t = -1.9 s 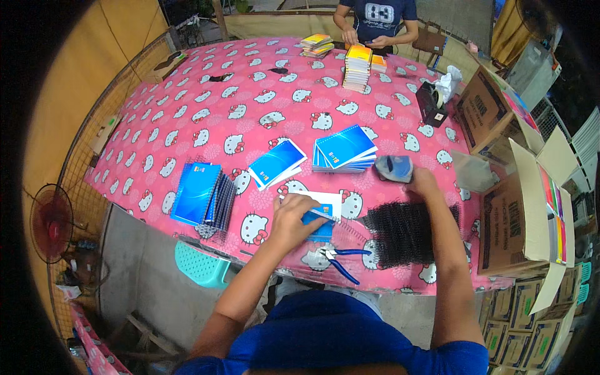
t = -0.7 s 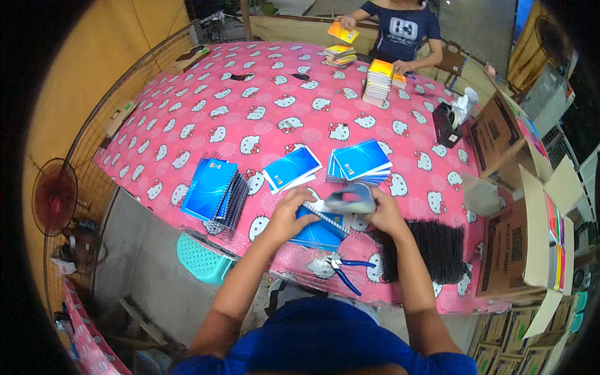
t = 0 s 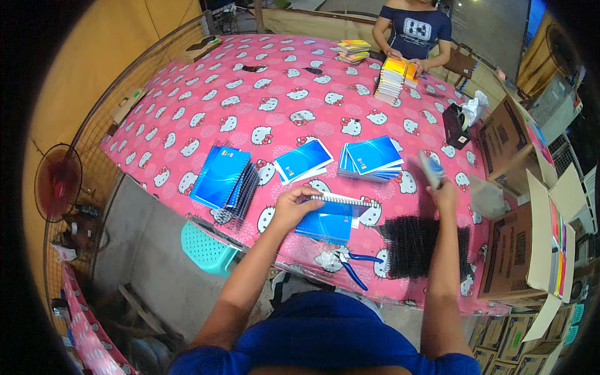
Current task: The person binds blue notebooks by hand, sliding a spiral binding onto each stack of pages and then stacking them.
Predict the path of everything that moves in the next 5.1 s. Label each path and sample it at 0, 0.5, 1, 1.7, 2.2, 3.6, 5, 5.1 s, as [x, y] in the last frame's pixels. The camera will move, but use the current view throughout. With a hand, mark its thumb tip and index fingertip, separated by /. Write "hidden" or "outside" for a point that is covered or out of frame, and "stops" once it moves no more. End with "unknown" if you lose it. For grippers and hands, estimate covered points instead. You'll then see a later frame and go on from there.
blue and grey slipper: [431, 171] [414, 183] stops
blue-handled pliers: [352, 264] [350, 264] [343, 231] [353, 265] stops
blue notebook: [336, 203] [321, 205] [328, 210] [209, 181] [215, 174] stops
stack of blue-covered pages: [325, 223] [325, 223] [325, 223] [325, 223] [323, 218] [308, 225] [318, 224] [318, 224]
thin spiral binding coil: [345, 200] [327, 202] [332, 206] [223, 184] [230, 178] stops
thin spiral binding coil: hidden hidden hidden hidden hidden [340, 253] [348, 220] [347, 221]
left hand: [318, 204]/[318, 195] [321, 212]/[314, 203] [326, 217]/[323, 210] [187, 181]/[179, 183] [316, 227]/[318, 226] [322, 228]/[319, 207] [325, 222]/[320, 215] [324, 222]/[320, 215]
right hand: [431, 184]/[442, 176] [347, 270]/[354, 253] [338, 243]/[348, 223] [337, 249]/[346, 233] [321, 215]/[335, 204] [343, 247]/[346, 232] [346, 221]/[343, 215] [345, 222]/[341, 215]

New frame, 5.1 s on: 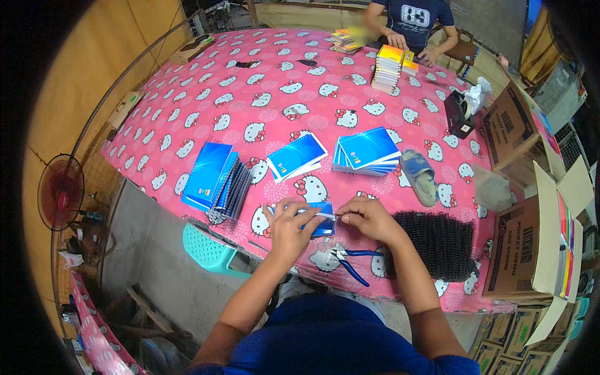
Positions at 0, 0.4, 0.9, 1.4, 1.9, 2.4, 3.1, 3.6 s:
blue and grey slipper: [419, 177] [419, 177] [419, 177] [421, 175] [363, 196] [351, 204] [369, 207] [340, 199]
thin spiral binding coil: [345, 217] [340, 220] [337, 223] [358, 231] [360, 234] [352, 239] [351, 233] [328, 219]
left hand: [321, 219]/[317, 212] [319, 222]/[316, 213] [317, 223]/[315, 215] [322, 227]/[318, 217] [321, 226]/[315, 216] [318, 224]/[314, 213] [316, 220]/[313, 208] [304, 215]/[304, 197]
right hand: [343, 219]/[338, 212] [336, 222]/[335, 211] [326, 223]/[332, 215] [422, 188]/[431, 185] [376, 211]/[378, 193] [362, 221]/[356, 200] [366, 223]/[359, 204] [357, 215]/[350, 197]

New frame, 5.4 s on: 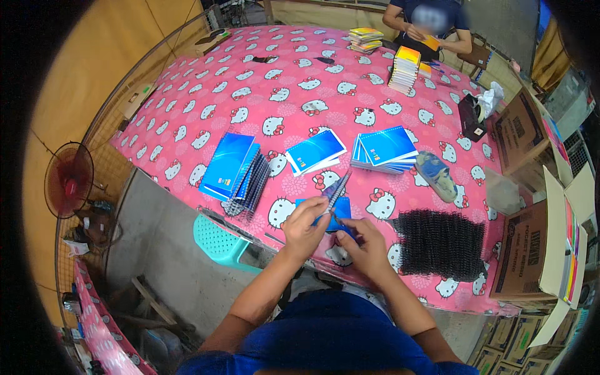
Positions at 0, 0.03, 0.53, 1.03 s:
blue-handled pliers: [345, 227] [345, 227] [388, 248] [388, 248]
blue notebook: [335, 194] [334, 194] [321, 210] [230, 171]
thin spiral binding coil: [338, 191] [339, 192] [323, 211] [249, 176]
left hand: [326, 212]/[325, 204] [327, 212]/[325, 204] [312, 216]/[311, 205] [188, 188]/[196, 174]
right hand: [339, 236]/[344, 220] [340, 235]/[342, 223] [333, 234]/[328, 212] [246, 142]/[248, 136]

